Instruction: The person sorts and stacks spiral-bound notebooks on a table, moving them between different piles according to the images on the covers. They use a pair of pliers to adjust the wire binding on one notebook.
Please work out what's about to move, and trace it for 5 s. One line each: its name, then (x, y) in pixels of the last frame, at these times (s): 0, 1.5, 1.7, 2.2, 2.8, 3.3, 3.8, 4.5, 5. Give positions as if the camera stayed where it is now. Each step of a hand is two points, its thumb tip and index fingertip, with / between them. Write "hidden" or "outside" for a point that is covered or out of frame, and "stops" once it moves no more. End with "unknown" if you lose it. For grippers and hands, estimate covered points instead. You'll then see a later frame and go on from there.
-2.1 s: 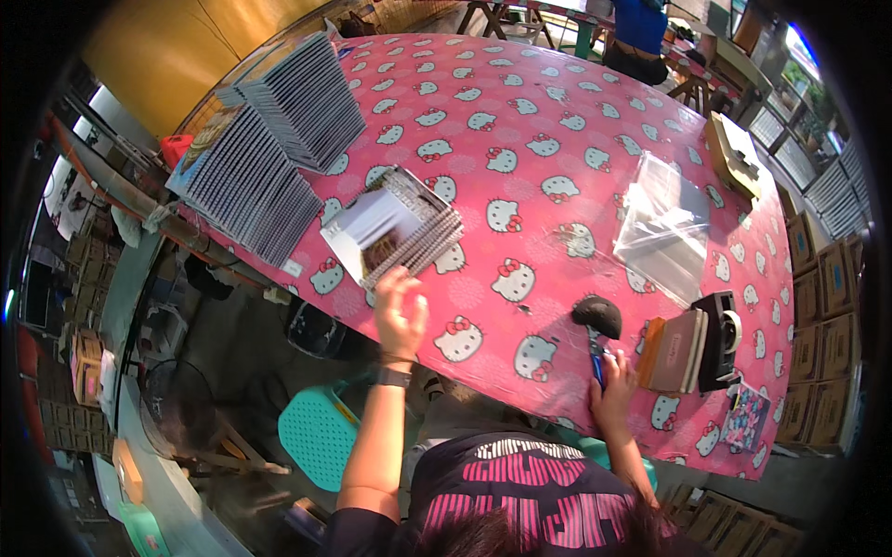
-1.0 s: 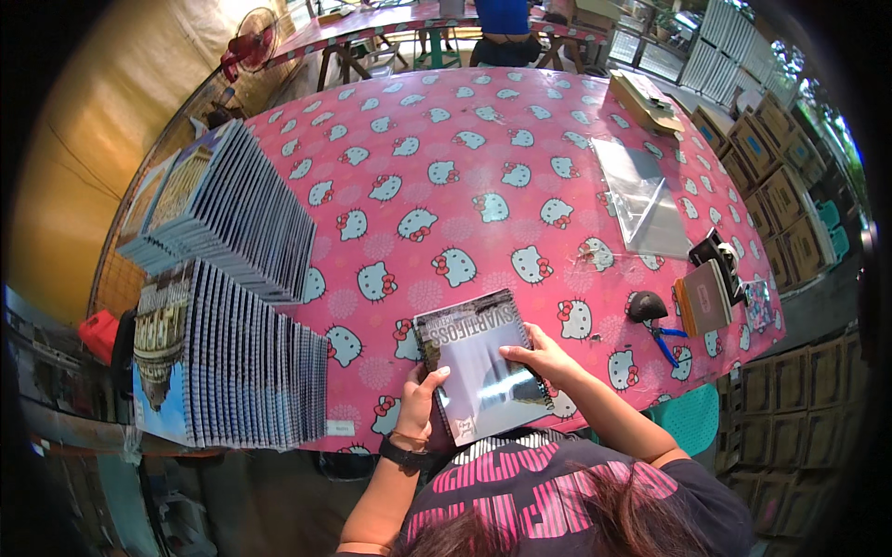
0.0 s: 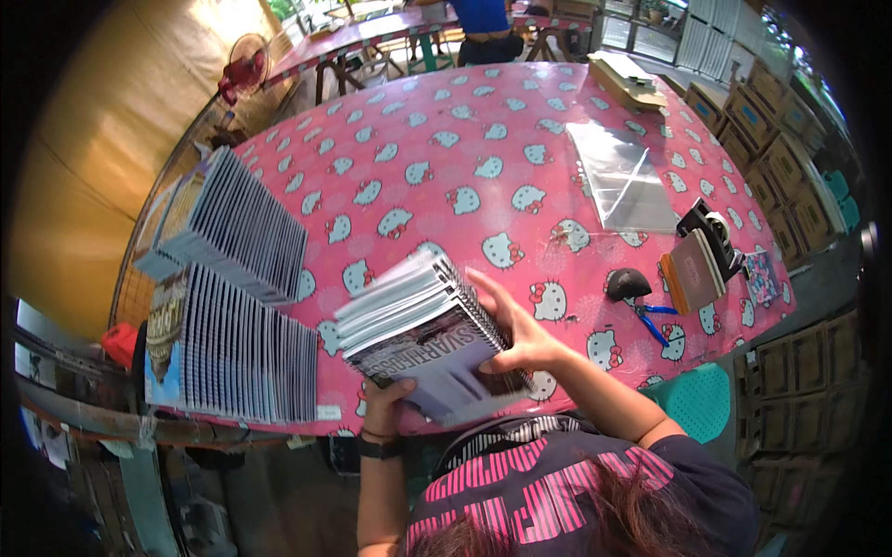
stack of Svartifoss waterfall notebooks: (429, 343) (473, 202) (507, 146) (508, 155) (508, 155) (508, 155) (513, 216) (474, 235) (481, 235)
Svartifoss waterfall spiral notebook: hidden (385, 285) (385, 285) (385, 285) (404, 281) (470, 157) (504, 182) (466, 194) (474, 192)
left hand: (410, 382)/(402, 347) (453, 241)/(446, 239) (485, 177)/(485, 193) (428, 213)/(390, 209) (374, 312)/(351, 300) (443, 166)/(430, 158) (477, 200)/(463, 185) (429, 211)/(432, 207) (435, 369)/(399, 357)
right hand: (489, 366)/(467, 278) (520, 252)/(511, 228) (542, 183)/(539, 181) (555, 202)/(566, 192) (429, 322)/(430, 306) (553, 145)/(561, 132) (539, 202)/(546, 182) (503, 198)/(510, 185) (468, 347)/(492, 316)

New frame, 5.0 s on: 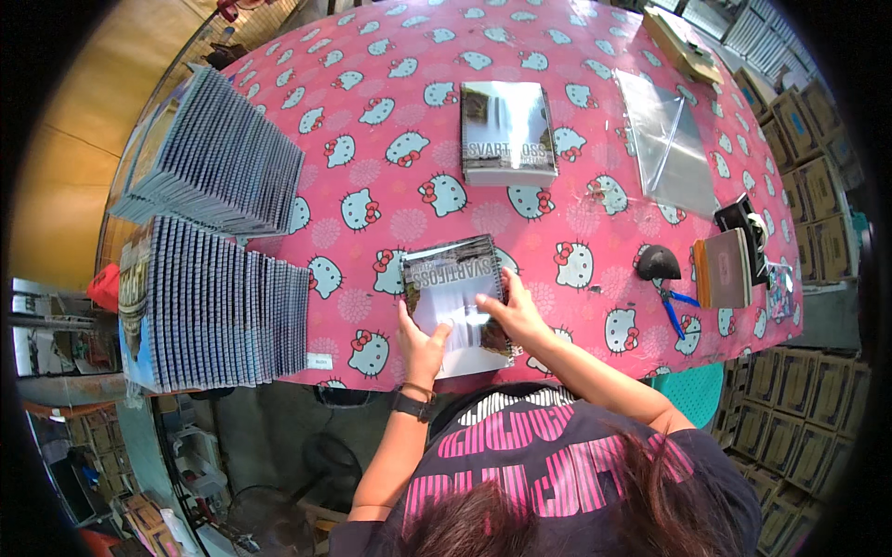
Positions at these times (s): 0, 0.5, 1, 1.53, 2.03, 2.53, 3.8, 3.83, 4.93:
stack of Svartifoss waterfall notebooks: (457, 305) (442, 287) (468, 257) (473, 242) (429, 234) (440, 251) (507, 123) stops
left hand: (438, 320)/(399, 302) (424, 317)/(411, 286) (457, 290)/(440, 263) (454, 271)/(413, 253) (400, 264)/(384, 234) (434, 284)/(421, 263) (464, 118)/(473, 128) (459, 118)/(473, 127) (118, 321)/(136, 313)
right hand: (478, 303)/(507, 267) (504, 320)/(498, 274) (500, 284)/(499, 215) (435, 279)/(425, 249) (509, 267)/(511, 215) (479, 274)/(487, 233) (553, 120)/(536, 131) (550, 120)/(533, 131) (228, 374)/(227, 319)

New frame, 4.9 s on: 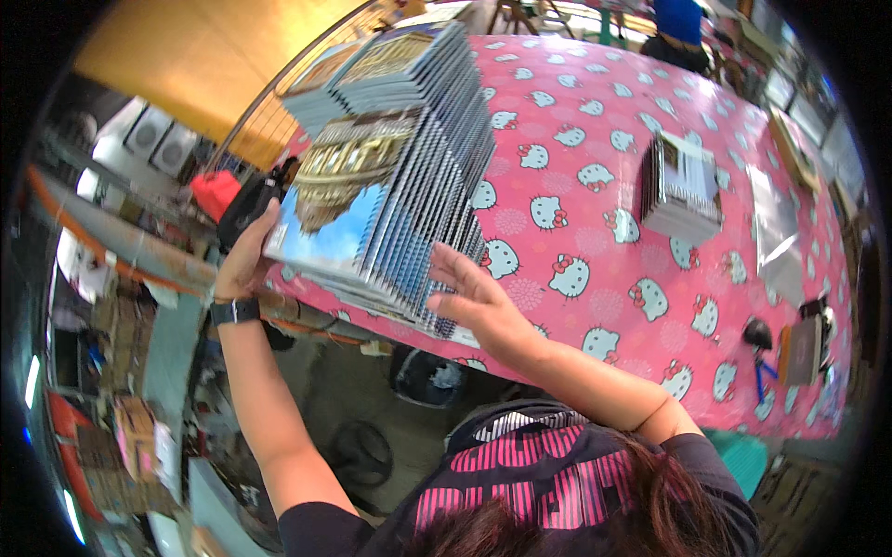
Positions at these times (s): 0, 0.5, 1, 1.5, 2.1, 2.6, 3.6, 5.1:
stack of Bode Museum notebooks: (365, 202) (357, 203) (366, 216) (476, 224) (490, 227) (605, 290) (626, 335) (584, 283)
left hand: (272, 200)/(296, 205) (289, 186)/(313, 188) (302, 195)/(334, 197) (393, 239)/(409, 221) (436, 253)/(404, 218) (590, 334)/(530, 264) (586, 384)/(553, 294) (556, 354)/(553, 315)
right hand: (433, 300)/(437, 249) (414, 279)/(431, 246) (473, 251)/(453, 254) (551, 248)/(509, 239) (594, 245)/(544, 216) (665, 308)/(634, 292) (681, 282)/(646, 282) (638, 340)/(636, 251)

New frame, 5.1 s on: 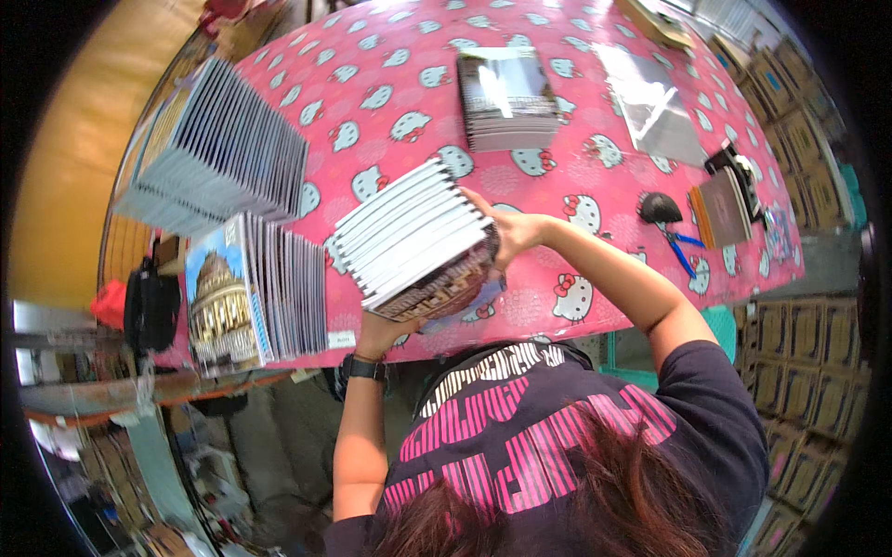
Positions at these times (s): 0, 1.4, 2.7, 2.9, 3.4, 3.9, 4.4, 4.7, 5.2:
stack of Bode Museum notebooks: (417, 244) (408, 125) (409, 144) stops
Bode Museum spiral notebook: (223, 297) (223, 297) (223, 297) (229, 303) (372, 194) (369, 172) (310, 171) (390, 88) (404, 108)
Edinburgh Castle spiral notebook: hidden hidden hidden hidden hidden (391, 101) (462, 211) (483, 238) (479, 239)
left hand: (422, 324)/(406, 286) (365, 112)/(384, 116) (240, 254)/(207, 229) (199, 329)/(184, 321) (213, 342)/(195, 325) (335, 201)/(341, 183) (289, 201)/(305, 175) (358, 97)/(349, 92) (367, 107)/(357, 109)
right hand: (494, 279)/(456, 187) (437, 120)/(455, 107) (338, 263)/(332, 256) (268, 310)/(271, 296) (415, 219)/(411, 179) (419, 170)/(423, 139) (500, 212)/(497, 198) (520, 242)/(518, 232) (523, 241)/(512, 230)

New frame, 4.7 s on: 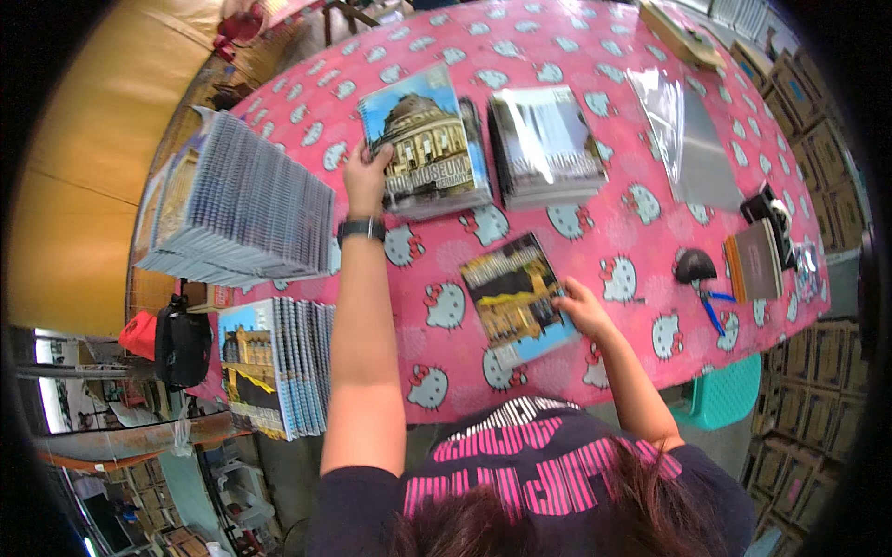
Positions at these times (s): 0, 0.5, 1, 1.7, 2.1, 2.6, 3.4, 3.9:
Bode Museum spiral notebook: (422, 139) (437, 155) stops
Edinburgh Castle spiral notebook: (520, 298) (516, 300) (523, 295) (266, 375) (266, 356) (263, 356) hidden hidden
stack of Edinburgh Castle notebooks: (261, 366) (261, 366) (261, 366) (261, 366) (295, 355) (293, 358) (282, 371) (336, 388)
left hand: (388, 149)/(378, 140) (398, 154)/(387, 153) (381, 159)/(360, 149) (225, 372)/(230, 343) (232, 353)/(250, 351) (229, 352)/(251, 346) (243, 368)/(265, 362) (283, 380)/(289, 350)
right hand: (557, 303)/(555, 292) (560, 303)/(549, 290) (554, 299)/(552, 282) (308, 380)/(318, 360) (332, 383)/(346, 353) (306, 405)/(332, 361) (355, 367)/(349, 370) (395, 387)/(386, 374)

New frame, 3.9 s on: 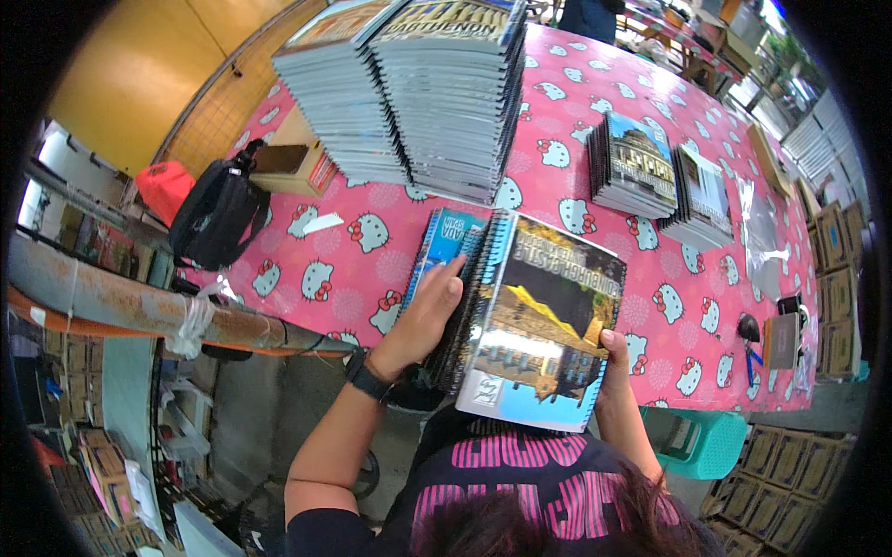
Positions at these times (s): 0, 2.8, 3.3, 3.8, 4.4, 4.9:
stack of Edinburgh Castle notebooks: (532, 320) (752, 363) (750, 353) (737, 345) (718, 343) (710, 344)
left hand: (461, 291)/(459, 260) (733, 407)/(745, 336) (715, 339)/(712, 313) (696, 332)/(682, 308) (675, 324)/(661, 315) (681, 341)/(659, 321)

